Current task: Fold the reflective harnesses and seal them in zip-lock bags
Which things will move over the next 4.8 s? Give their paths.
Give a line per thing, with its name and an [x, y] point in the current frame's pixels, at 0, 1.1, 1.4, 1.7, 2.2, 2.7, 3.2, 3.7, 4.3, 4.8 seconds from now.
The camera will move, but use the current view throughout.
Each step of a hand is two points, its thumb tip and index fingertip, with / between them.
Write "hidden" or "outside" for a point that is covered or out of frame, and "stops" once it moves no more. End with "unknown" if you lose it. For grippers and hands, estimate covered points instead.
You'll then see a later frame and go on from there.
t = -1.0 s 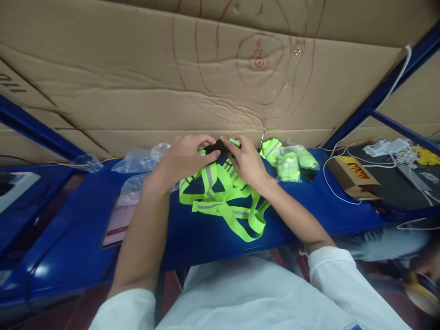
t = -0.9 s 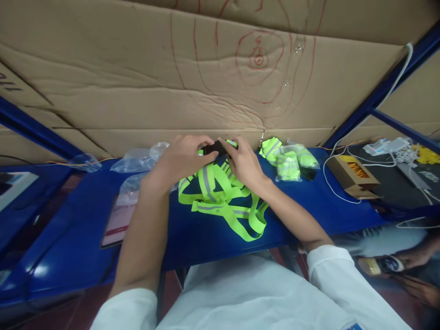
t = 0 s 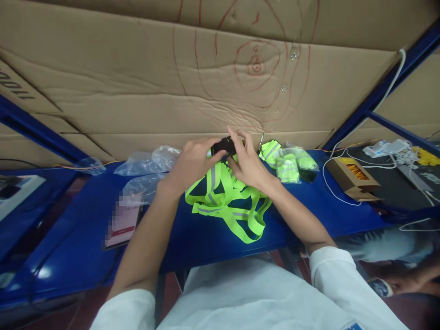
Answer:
neon green reflective harness: [228, 191] [237, 181] [235, 187] [242, 179] [239, 180] [237, 178] [231, 181] [232, 188] [237, 184] [236, 183]
left hand: [226, 152]/[228, 140] [240, 152]/[238, 136] [234, 160]/[230, 129] [253, 163]/[251, 144] [246, 145]/[242, 136] [240, 151]/[244, 153] [236, 153]/[231, 142] [240, 164]/[240, 151] [249, 176]/[249, 165] [243, 148]/[243, 143]
right hand: [230, 157]/[225, 127] [245, 138]/[240, 129] [246, 167]/[242, 165] [255, 131]/[244, 146] [245, 141]/[245, 154] [248, 132]/[241, 143] [231, 144]/[221, 143] [232, 149]/[225, 147] [247, 138]/[252, 154] [246, 142]/[235, 131]

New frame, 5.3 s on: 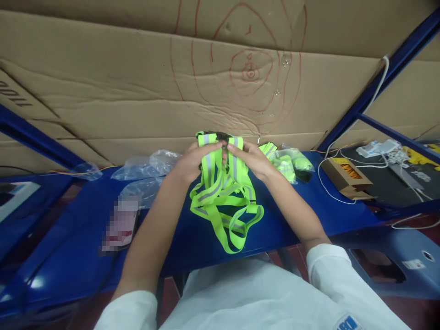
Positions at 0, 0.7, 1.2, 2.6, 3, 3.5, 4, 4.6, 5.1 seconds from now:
neon green reflective harness: [225, 186] [225, 187] [226, 184] [230, 180] [228, 187] [236, 183] [226, 192] [231, 188] [224, 190]
left hand: [225, 143]/[225, 146] [229, 147]/[229, 149] [221, 162]/[223, 135] [238, 158]/[241, 142] [242, 167]/[241, 152] [253, 177]/[251, 165] [240, 181]/[243, 166] [244, 176]/[241, 179] [229, 183]/[230, 181]
right hand: [226, 143]/[220, 147] [228, 148]/[227, 154] [231, 152]/[229, 139] [237, 137]/[230, 143] [232, 157]/[226, 139] [243, 137]/[246, 147] [227, 164]/[230, 165] [227, 150]/[235, 151] [221, 152]/[228, 165]

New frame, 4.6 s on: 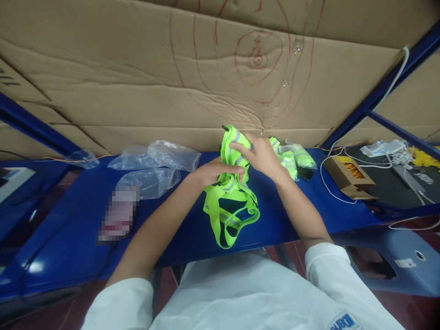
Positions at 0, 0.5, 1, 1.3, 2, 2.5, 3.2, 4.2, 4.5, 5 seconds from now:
neon green reflective harness: [232, 183] [224, 184] [225, 185] [226, 188] [227, 189] [228, 190] [234, 181] [239, 176] [235, 172] [225, 178]
left hand: [246, 172]/[242, 175] [229, 178]/[230, 176] [235, 180]/[233, 175] [235, 180]/[236, 169] [237, 176]/[236, 167] [241, 179]/[240, 168] [241, 168]/[246, 173] [256, 188]/[258, 174] [247, 189]/[250, 171] [243, 179]/[244, 168]
right hand: [229, 143]/[237, 145] [223, 145]/[229, 159] [222, 145]/[233, 156] [226, 147]/[228, 147] [221, 163]/[221, 151] [222, 167]/[221, 154] [236, 147]/[242, 135] [249, 143]/[245, 153] [241, 137]/[239, 151] [220, 158]/[224, 144]

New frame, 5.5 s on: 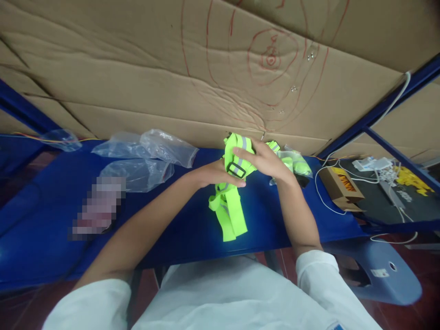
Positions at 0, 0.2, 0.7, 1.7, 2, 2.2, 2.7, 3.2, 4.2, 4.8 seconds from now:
neon green reflective harness: [234, 174] [228, 177] [235, 161] [234, 167] [254, 150] [256, 145] [261, 142] [263, 145] [258, 143] [262, 151]
right hand: [231, 151]/[230, 145] [225, 175]/[222, 153] [237, 137]/[235, 136] [228, 154]/[235, 123] [260, 139]/[276, 99] [261, 133]/[284, 97] [271, 122]/[279, 108] [280, 117]/[274, 117] [270, 127]/[293, 98] [270, 139]/[285, 103]

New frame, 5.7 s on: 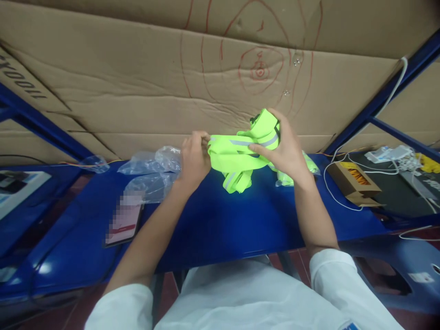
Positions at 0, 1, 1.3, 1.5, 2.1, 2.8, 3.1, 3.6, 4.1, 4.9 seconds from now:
neon green reflective harness: [246, 151] [246, 158] [241, 166] [239, 164] [244, 185] [220, 186] [221, 186] [225, 190] [226, 192] [230, 193]
clear zip-lock bag: [169, 158] [169, 158] [169, 158] [169, 158] [169, 158] [169, 158] [169, 158] [169, 158] [169, 158] [203, 163]
right hand: [249, 148]/[264, 110] [234, 162]/[245, 121] [242, 151]/[239, 158] [241, 149]/[238, 156] [243, 162]/[237, 168] [222, 195]/[223, 182] [233, 184]/[228, 169] [229, 196]/[231, 181] [219, 196]/[227, 173] [226, 192]/[236, 170]

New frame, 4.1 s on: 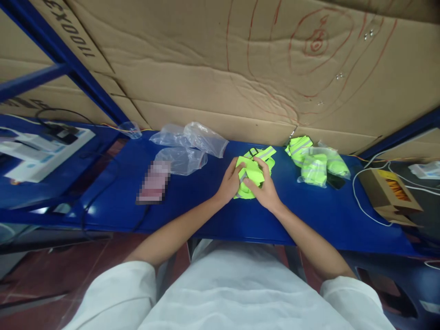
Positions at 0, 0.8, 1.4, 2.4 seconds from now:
neon green reflective harness: [249, 177] [253, 179] [259, 175] [253, 176]
clear zip-lock bag: [206, 139] [231, 144] [240, 138] [247, 140]
left hand: [244, 162]/[247, 164] [235, 163]/[237, 163] [244, 171]/[249, 170] [240, 160]/[238, 149]
right hand: [243, 180]/[252, 159] [250, 177]/[262, 157] [251, 180]/[266, 148] [247, 182]/[256, 159]

